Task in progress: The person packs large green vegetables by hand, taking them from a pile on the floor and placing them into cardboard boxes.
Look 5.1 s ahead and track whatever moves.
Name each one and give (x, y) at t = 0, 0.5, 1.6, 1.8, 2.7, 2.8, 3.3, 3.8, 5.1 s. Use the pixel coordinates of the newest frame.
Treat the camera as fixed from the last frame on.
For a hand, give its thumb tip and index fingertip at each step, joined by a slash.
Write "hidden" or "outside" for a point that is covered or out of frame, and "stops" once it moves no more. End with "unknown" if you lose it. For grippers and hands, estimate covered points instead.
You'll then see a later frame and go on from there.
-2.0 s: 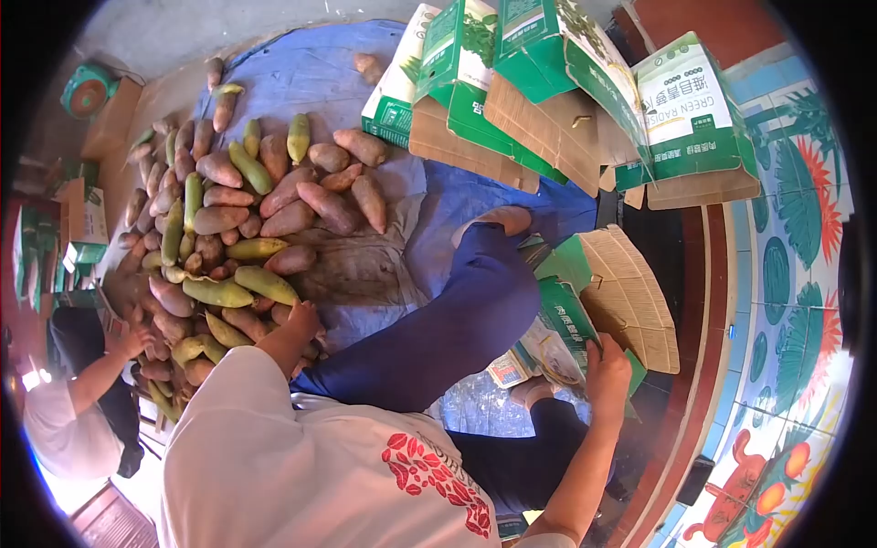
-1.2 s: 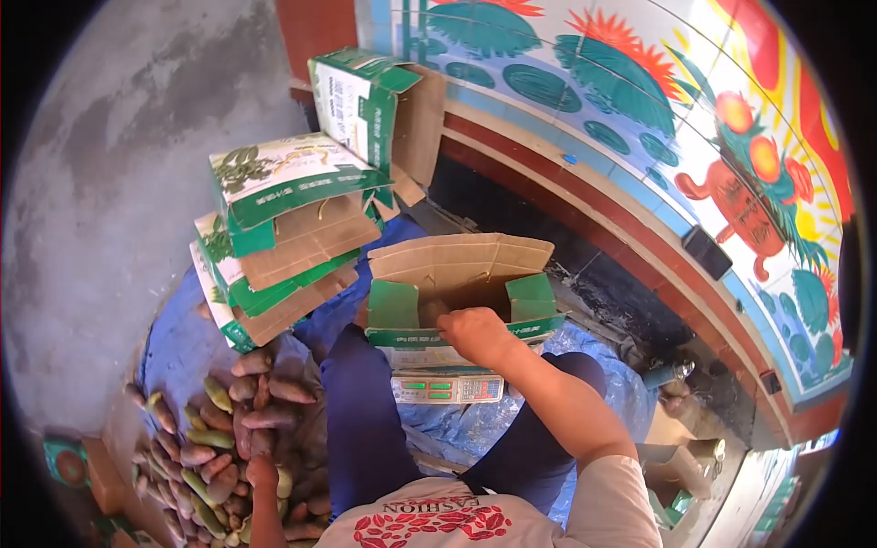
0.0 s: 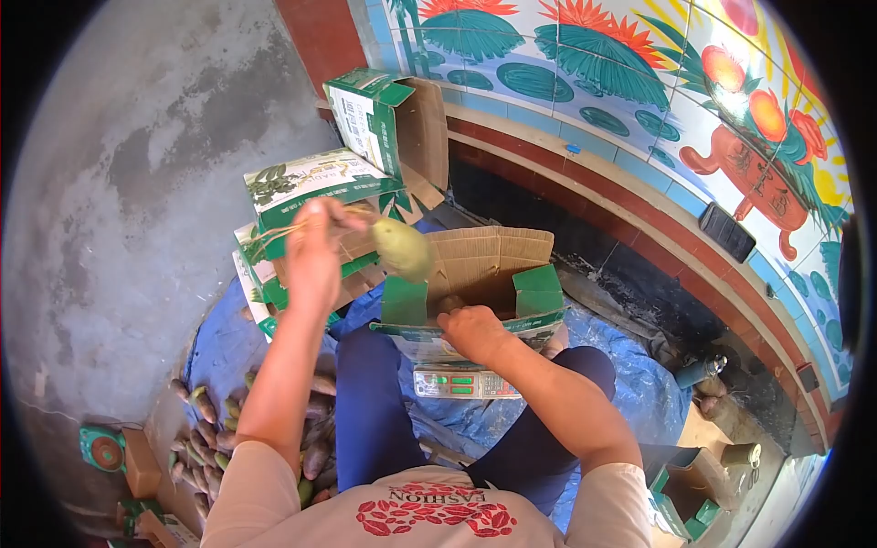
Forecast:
yellow-green radish with a long root: (401, 248) (489, 296) stops
left hand: (314, 200)/(340, 213) (476, 250)/(486, 273) (332, 462)/(327, 461) (337, 483)/(333, 479) (363, 501)/(355, 488) (360, 500)/(352, 486) (348, 497)/(334, 483) (355, 497)/(334, 486) (354, 462)/(333, 454)
right hand: (445, 337)/(451, 328) (457, 333)/(452, 328) (433, 324)/(439, 315) (453, 303)/(454, 296) (551, 274)/(550, 272) (554, 274)/(554, 271) (578, 277)/(580, 275) (571, 275)/(573, 276) (557, 283)/(561, 279)

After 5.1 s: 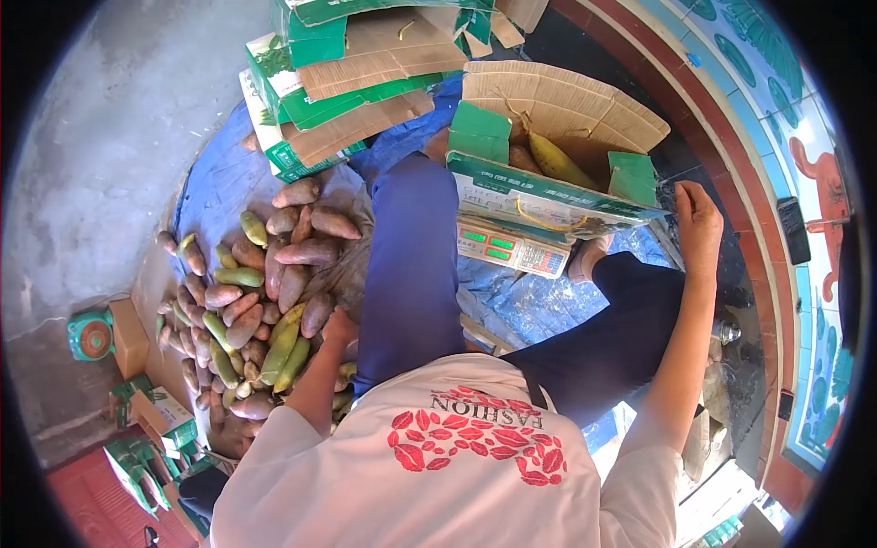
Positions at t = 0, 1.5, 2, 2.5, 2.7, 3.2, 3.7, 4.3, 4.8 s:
left hand: (364, 324)/(340, 312) (412, 147)/(398, 120) (326, 287)/(318, 284) (336, 346)/(327, 337) (336, 356)/(326, 348) (342, 379)/(332, 370) (316, 380)/(298, 371) (318, 385)/(296, 378) (314, 385)/(293, 377)
right hand: (679, 188)/(681, 184) (655, 195)/(657, 192) (654, 190)/(656, 185) (647, 172)/(649, 168) (647, 167)/(650, 163) (646, 169)/(645, 166) (652, 172)/(652, 169) stops

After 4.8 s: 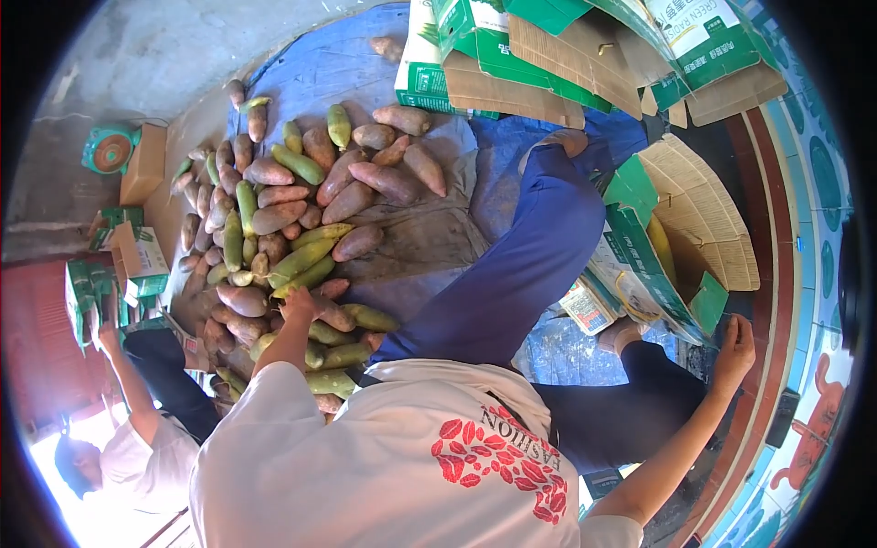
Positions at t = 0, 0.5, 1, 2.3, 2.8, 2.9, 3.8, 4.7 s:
brown sweet potato: (333, 314) (333, 314) (338, 317) (376, 297) (371, 270) (371, 270) (394, 287) (412, 223)
left hand: (322, 313)/(303, 293) (319, 323)/(307, 299) (330, 322)/(320, 291) (374, 292)/(350, 272) (364, 274)/(336, 257) (368, 274)/(338, 258) (392, 283)/(360, 271) (390, 221)/(370, 224)

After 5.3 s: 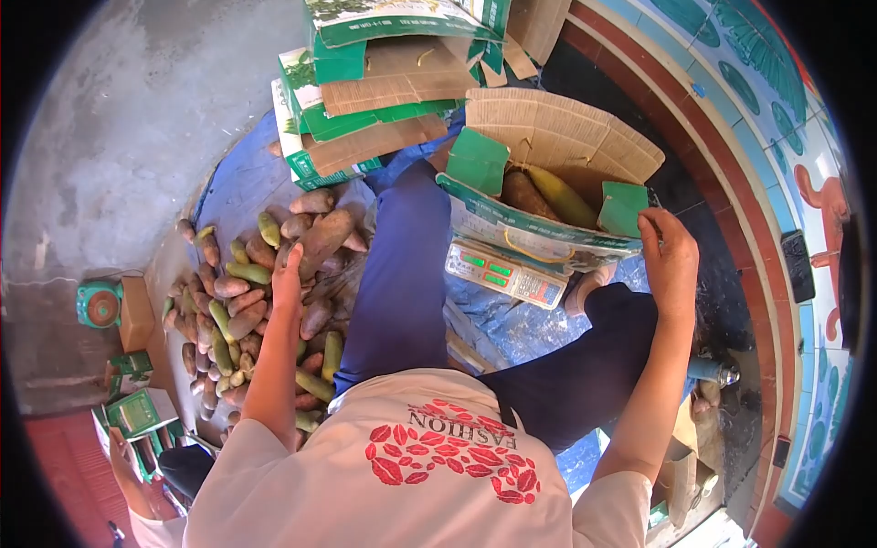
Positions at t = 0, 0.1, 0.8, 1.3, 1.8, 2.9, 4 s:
brown sweet potato: (323, 240) (326, 245) (333, 331) (330, 331) (334, 324) hidden (334, 322)
left hand: (299, 244)/(298, 251) (302, 256)/(299, 262) (326, 330)/(301, 333) (323, 335)/(306, 335) (330, 328)/(317, 315) (323, 333)/(310, 325) (326, 333)/(308, 325)
right hand: (645, 220)/(648, 217) (644, 220)/(648, 216) (631, 211)/(633, 205) (631, 205)/(630, 200) (449, 275)/(430, 251) (219, 433)/(196, 408) (538, 240)/(539, 203)

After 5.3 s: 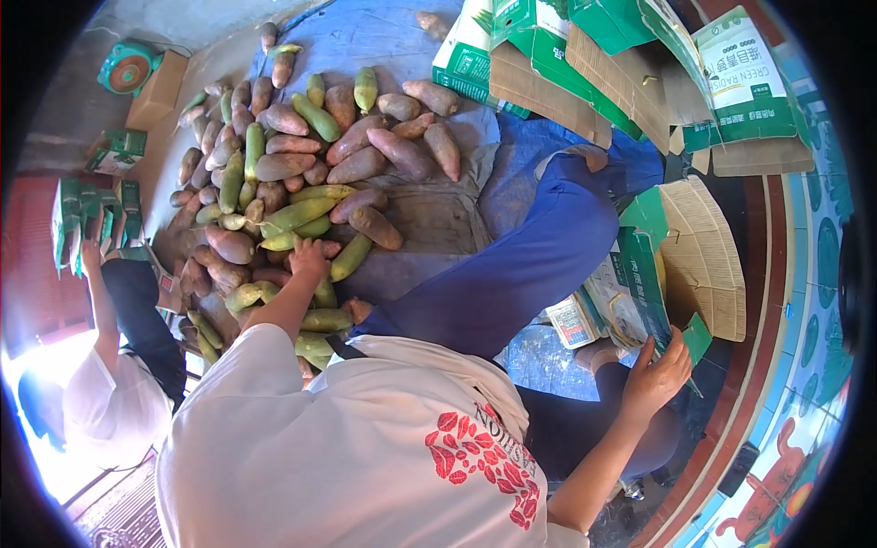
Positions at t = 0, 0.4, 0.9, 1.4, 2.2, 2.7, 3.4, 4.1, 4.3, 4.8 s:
large thick green radish: (351, 256) (358, 246) (350, 259) (342, 272) (409, 211) (473, 151) (377, 219) (394, 215) (391, 215) (405, 226)
left hand: (326, 263)/(318, 242) (360, 258)/(350, 237) (368, 253)/(360, 234) (371, 283)/(375, 259) (413, 213)/(396, 188) (455, 135)/(428, 113) (361, 220)/(346, 218) (390, 218)/(375, 188) (393, 222)/(377, 194) (405, 235)/(387, 210)
right hand: (655, 338)/(676, 326) (655, 340)/(676, 327) (657, 337)/(676, 326) (658, 339)/(678, 325) (655, 344)/(677, 332) (678, 375)/(700, 370) (685, 445)/(699, 444) (680, 429)/(695, 426) (698, 442)/(718, 438) unknown

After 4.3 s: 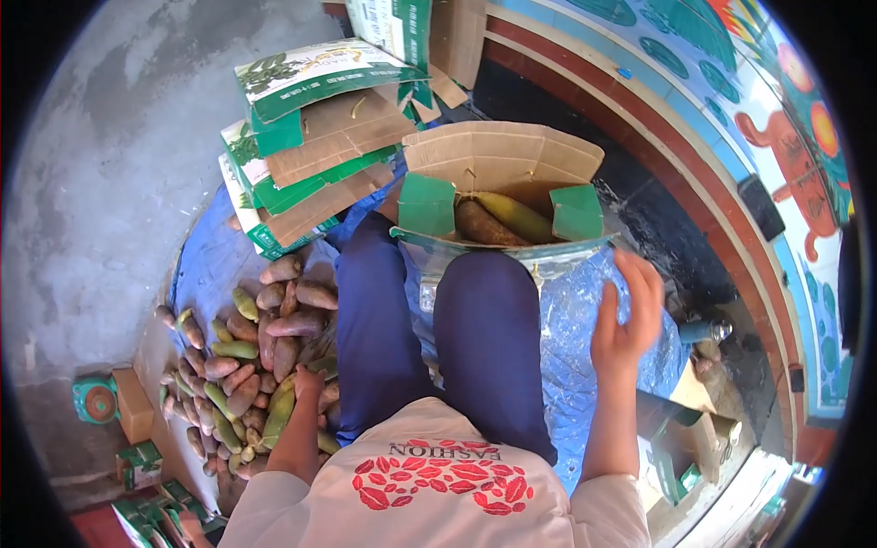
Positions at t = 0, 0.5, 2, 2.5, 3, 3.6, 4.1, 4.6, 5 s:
large thick green radish: (321, 369) (329, 368) hidden (325, 365) (270, 245) (428, 212) (468, 222) (510, 222) (506, 227)
right hand: (610, 289)/(618, 262) (650, 538)/(731, 537) unknown

